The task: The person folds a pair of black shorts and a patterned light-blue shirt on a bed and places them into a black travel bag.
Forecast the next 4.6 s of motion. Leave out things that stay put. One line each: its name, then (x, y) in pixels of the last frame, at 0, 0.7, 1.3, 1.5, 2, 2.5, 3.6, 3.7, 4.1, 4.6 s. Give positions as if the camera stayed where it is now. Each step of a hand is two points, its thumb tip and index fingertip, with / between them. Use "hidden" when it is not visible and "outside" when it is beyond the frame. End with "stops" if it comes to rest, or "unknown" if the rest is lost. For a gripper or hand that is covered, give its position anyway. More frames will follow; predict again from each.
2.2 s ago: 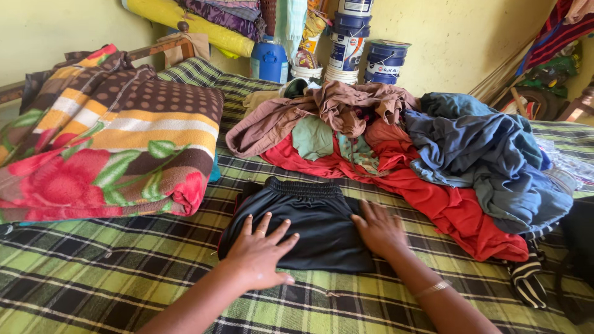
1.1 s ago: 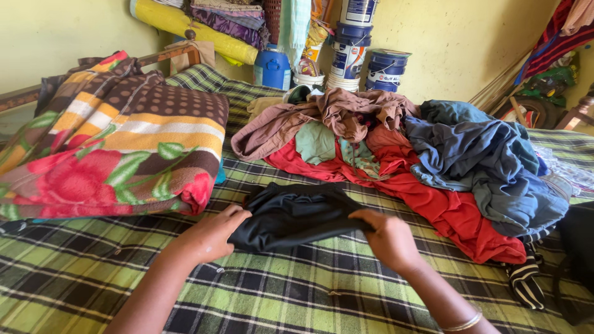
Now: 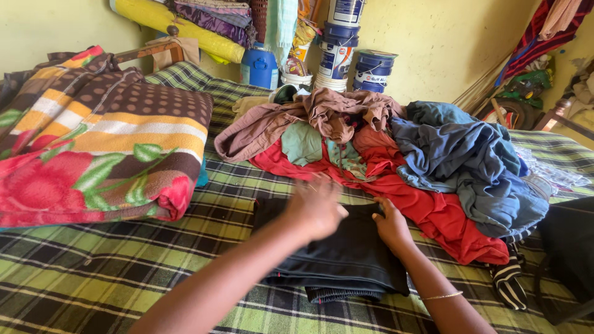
black shorts: (332, 250) (322, 249) (321, 251) (323, 251) (317, 250) (318, 250) (324, 249) (324, 249) (328, 241) (330, 239)
left hand: (338, 214)/(332, 188) (285, 224)/(277, 197) (284, 225)/(276, 197) (286, 224)/(278, 195) (281, 220)/(275, 195) (281, 223)/(274, 198) (277, 214)/(258, 207) (276, 213)/(262, 205) (280, 206)/(266, 190) (293, 202)/(277, 185)
right hand: (373, 216)/(376, 199) (369, 223)/(369, 209) (367, 224)/(367, 211) (369, 225)/(368, 212) (345, 213)/(357, 193) (320, 236)/(330, 215) (342, 312)/(337, 263) (342, 311)/(337, 262) (344, 311)/(345, 257) (345, 313)/(352, 254)

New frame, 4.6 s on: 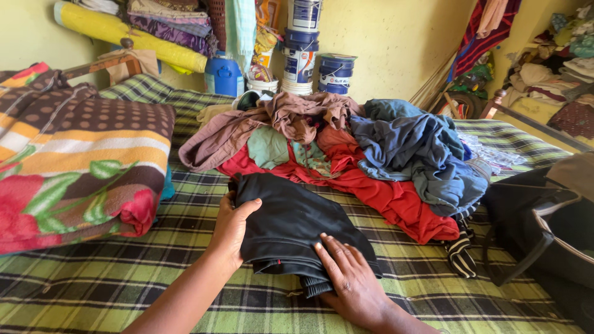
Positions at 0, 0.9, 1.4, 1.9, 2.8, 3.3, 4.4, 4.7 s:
black shorts: (297, 232) (450, 175) outside outside outside outside outside outside
black travel bag with tan trim: (546, 232) (546, 232) (546, 232) (546, 232) (546, 232) outside outside outside
left hand: (258, 199)/(244, 187) (441, 144)/(407, 115) outside/(537, 107) (584, 209)/(539, 184) (577, 285)/(547, 245) (565, 286)/outside (592, 289)/outside outside
right hand: (316, 300)/(318, 243) (438, 235)/(533, 228) outside outside outside outside outside outside

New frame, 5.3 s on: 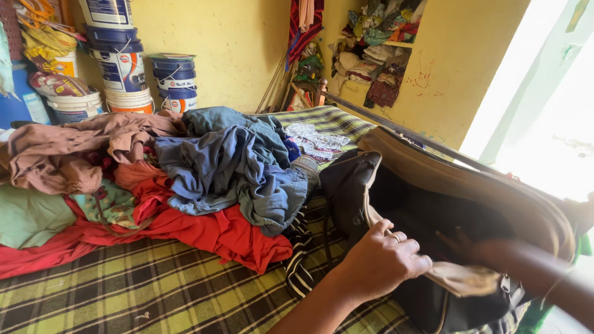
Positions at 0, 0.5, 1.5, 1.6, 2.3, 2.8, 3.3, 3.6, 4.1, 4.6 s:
black shorts: (429, 232) (445, 239) (442, 220) (446, 216) (438, 230) (438, 234) (447, 231) (439, 232) (427, 239) hidden
black travel bag with tan trim: (445, 232) (445, 231) (442, 228) (446, 228) (445, 225) (452, 224) (464, 241) (457, 251) (442, 299) (185, 313)
left hand: (422, 265)/(419, 265) (413, 273)/(423, 273) (411, 280)/(418, 277) (418, 272)/(423, 272) (430, 290)/(439, 283) (432, 284)/(442, 283) (456, 282)/(448, 253) (427, 266)/(420, 241) (383, 256)/(386, 235) (298, 278)/(302, 246)
right hand: (462, 275)/(434, 239) (439, 232)/(413, 202) (427, 272)/(408, 236) (420, 275)/(402, 240) (463, 230)/(458, 213) (459, 237)/(454, 224) (435, 259)/(426, 231) (435, 255)/(425, 231) (458, 231)/(458, 213) (312, 243)/(307, 214)

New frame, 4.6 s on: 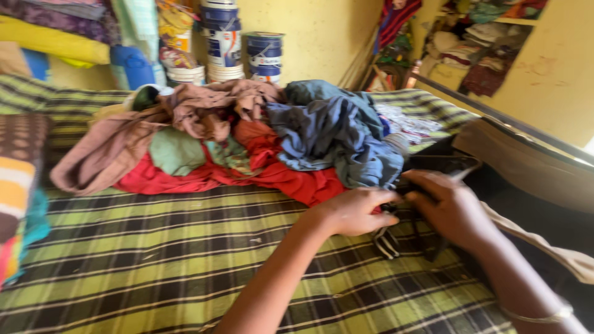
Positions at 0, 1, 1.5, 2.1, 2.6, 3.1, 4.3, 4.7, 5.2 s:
patterned light-blue shirt: (229, 156) (229, 156) (231, 148) (213, 153) (281, 140) (230, 167) (45, 172) (102, 162) (176, 194)
left hand: (395, 223)/(398, 201) (242, 194)/(240, 177) (240, 193)/(236, 173) (254, 173)/(219, 138) (236, 168)/(235, 148) (259, 159)/(224, 119) outside (26, 120)/outside (190, 143)/(192, 135)
right hand: (411, 198)/(409, 173) (253, 167)/(255, 153) (258, 148)/(259, 148) (227, 119)/(225, 119) (342, 75)/(340, 77) (218, 127)/(215, 101) (212, 223)/(216, 212) (303, 161)/(304, 158) (192, 159)/(188, 130)

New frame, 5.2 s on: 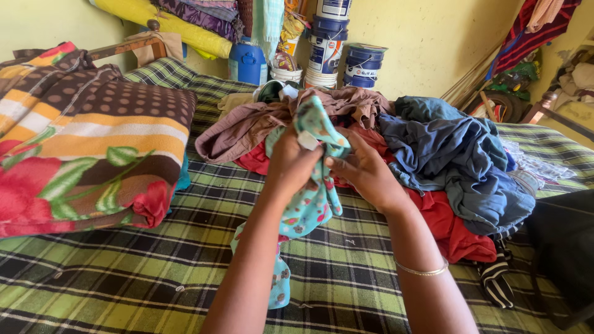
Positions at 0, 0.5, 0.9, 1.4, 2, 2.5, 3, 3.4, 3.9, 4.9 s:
patterned light-blue shirt: (306, 190) (332, 209) (345, 216) (334, 186) (353, 140) (481, 150) (283, 262) (281, 275) (311, 262) (300, 265)
left hand: (322, 146)/(324, 139) (365, 175)/(344, 130) (352, 183)/(347, 133) (265, 151)/(273, 139) (229, 29)/(230, 20) (350, 60)/(337, 56) (185, 267)/(191, 241) (183, 264)/(182, 237) (258, 190)/(249, 177) (280, 225)/(287, 199)
right hand: (330, 161)/(327, 134) (353, 149)/(343, 149) (368, 140)/(363, 138) (449, 123)/(443, 127) (545, 30)/(541, 32) outside/(467, 3) (283, 147)/(286, 147) (249, 194)/(244, 175) (397, 250)/(395, 235) (392, 206)/(389, 200)

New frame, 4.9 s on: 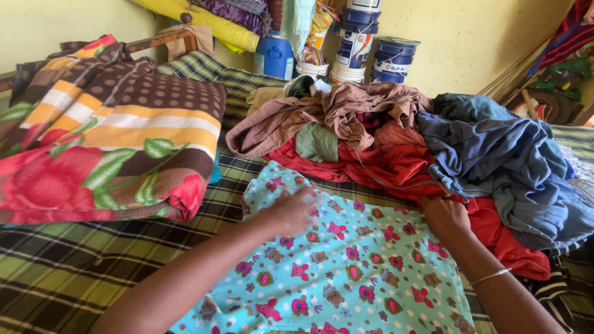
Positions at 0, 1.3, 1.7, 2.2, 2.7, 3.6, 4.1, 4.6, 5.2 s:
patterned light-blue shirt: (329, 264) (342, 261) (334, 260) (337, 259) (336, 264) (332, 270) (333, 266) (327, 269) (328, 263)
left hand: (314, 224)/(322, 197) (328, 228)/(331, 209) (285, 221)/(287, 199) (299, 275)/(308, 245) (250, 269)/(260, 233) (250, 250)/(271, 257) (193, 323)/(212, 330) (186, 308)/(220, 303) (187, 327)/(217, 300)
right hand: (431, 210)/(427, 203) (404, 249)/(400, 225) (411, 233)/(423, 215) (369, 278)/(365, 265) (261, 311)/(260, 269) outside (249, 303)/(243, 269) outside/(332, 298) outside

